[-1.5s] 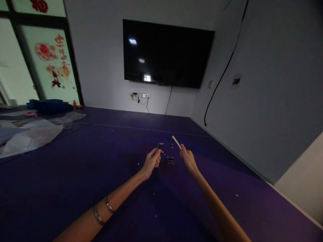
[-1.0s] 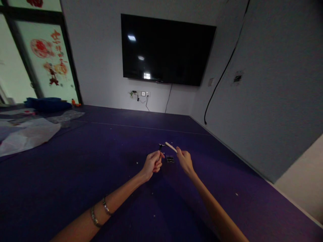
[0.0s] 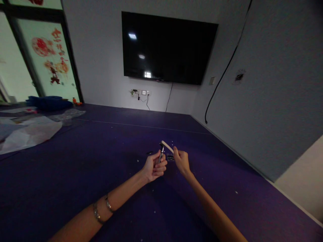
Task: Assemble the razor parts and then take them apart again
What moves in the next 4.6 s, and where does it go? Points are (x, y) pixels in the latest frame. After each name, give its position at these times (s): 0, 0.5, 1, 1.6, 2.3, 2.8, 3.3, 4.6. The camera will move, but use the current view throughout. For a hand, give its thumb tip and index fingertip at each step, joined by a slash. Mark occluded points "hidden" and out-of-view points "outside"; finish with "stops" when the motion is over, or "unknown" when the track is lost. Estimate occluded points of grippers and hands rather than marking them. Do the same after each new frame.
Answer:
white toothbrush: (172, 151) (174, 153) (179, 143) (173, 150) (173, 149) (172, 155) (175, 154) (166, 163)
left hand: (161, 151)/(161, 161) (162, 150)/(161, 161) (161, 149)/(163, 152) (161, 154)/(164, 156) (162, 154)/(164, 157) (163, 155)/(164, 158) (163, 156)/(165, 159) (163, 155)/(161, 161)
right hand: (175, 148)/(176, 159) (176, 149)/(177, 160) (181, 142)/(181, 153) (177, 150)/(179, 157) (178, 151)/(177, 155) (178, 154)/(176, 156) (180, 154)/(179, 157) (165, 158)/(165, 162)

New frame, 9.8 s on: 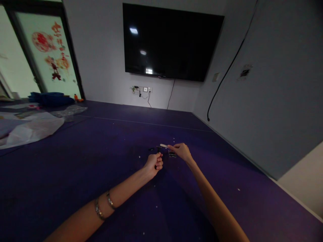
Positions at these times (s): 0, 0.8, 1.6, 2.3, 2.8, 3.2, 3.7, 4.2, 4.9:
silver and black razor handle: (158, 159) (159, 160) (159, 160) (157, 146) (157, 146) (158, 148) (159, 150) (160, 150) (162, 150)
white toothbrush: hidden (169, 148) (173, 146) (172, 156) (166, 163) stops
dark razor cartridge: hidden hidden hidden hidden hidden hidden hidden (174, 146) (169, 142)
left hand: (160, 154)/(161, 155) (161, 156)/(162, 158) (162, 155)/(163, 157) (162, 142)/(162, 145) (163, 142)/(162, 146) (163, 145)/(162, 149) (163, 147)/(163, 151) (164, 149)/(164, 152) (164, 150)/(164, 150)

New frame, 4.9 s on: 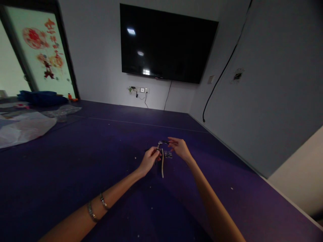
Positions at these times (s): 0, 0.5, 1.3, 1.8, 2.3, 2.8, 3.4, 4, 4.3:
silver and black razor handle: (158, 151) (161, 153) (161, 153) (161, 153) (162, 154) (153, 148) (157, 147) (158, 160) (159, 163)
dark razor cartridge: (165, 143) (162, 142) (161, 143) (161, 143) (161, 143) (153, 134) (159, 136) (159, 152) (158, 152)
left hand: (161, 151)/(161, 151) (165, 155)/(161, 155) (164, 155)/(161, 154) (165, 155)/(161, 154) (166, 155)/(161, 153) (155, 143)/(156, 142) (153, 142)/(154, 141) (144, 152)/(142, 149) (145, 152)/(145, 150)
right hand: (170, 144)/(167, 138) (167, 144)/(163, 135) (166, 145)/(162, 137) (167, 144)/(165, 139) (167, 144)/(166, 140) (163, 148)/(162, 151) (158, 148)/(158, 154) (158, 159)/(163, 160) (163, 152)/(165, 155)

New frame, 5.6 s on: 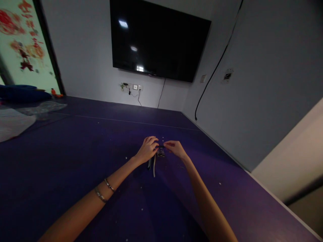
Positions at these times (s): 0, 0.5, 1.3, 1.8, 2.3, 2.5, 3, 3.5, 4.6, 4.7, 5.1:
silver and black razor handle: (149, 163) (149, 163) (149, 163) (149, 163) (149, 163) (149, 163) (149, 162) (154, 158) (192, 164) (192, 164) (194, 166)
white toothbrush: (154, 163) (154, 163) (154, 163) (154, 163) (154, 163) (154, 163) (153, 164) (154, 165) (156, 167) (156, 168) (168, 166)
dark razor cartridge: hidden hidden hidden hidden hidden hidden (149, 150) (157, 144) (187, 154) (187, 154) hidden
left hand: (158, 148)/(159, 147) (158, 150)/(160, 147) (158, 156)/(160, 149) (159, 156)/(160, 149) (155, 145)/(155, 142) (153, 152)/(151, 150) (153, 165)/(149, 163) (156, 161)/(153, 163) (155, 165)/(152, 166) (154, 164)/(152, 165) (163, 162)/(161, 163)
right hand: (164, 145)/(163, 145) (164, 149)/(163, 148) (164, 151)/(162, 151) (164, 152)/(162, 152) (166, 147)/(164, 146) (167, 142)/(166, 141) (164, 141)/(162, 141) (159, 153)/(159, 153) (193, 162)/(191, 163) (193, 162)/(191, 162) (171, 154)/(171, 152)

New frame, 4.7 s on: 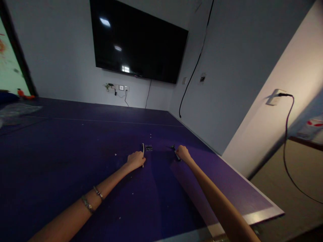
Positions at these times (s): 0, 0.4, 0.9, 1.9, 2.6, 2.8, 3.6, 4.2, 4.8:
white toothbrush: (143, 155) (152, 149) (168, 145) (176, 147) stops
pack of razor cartridges: (149, 148) (149, 148) (149, 148) (149, 148) (158, 153) (160, 153) (187, 151) stops
left hand: (143, 158)/(142, 160) (151, 154)/(150, 156) (156, 152)/(153, 153) (146, 150)/(148, 144) (155, 155)/(158, 147) (158, 157)/(160, 148) (148, 154)/(150, 149) (137, 152)/(139, 148) (109, 153)/(112, 150)
right hand: (177, 153)/(176, 153) (158, 147)/(158, 145) (167, 144)/(166, 144) (181, 148)/(182, 151) (163, 161)/(160, 148) (162, 161)/(160, 151) (191, 154)/(185, 149) (187, 149)/(181, 141) (156, 156)/(155, 150)

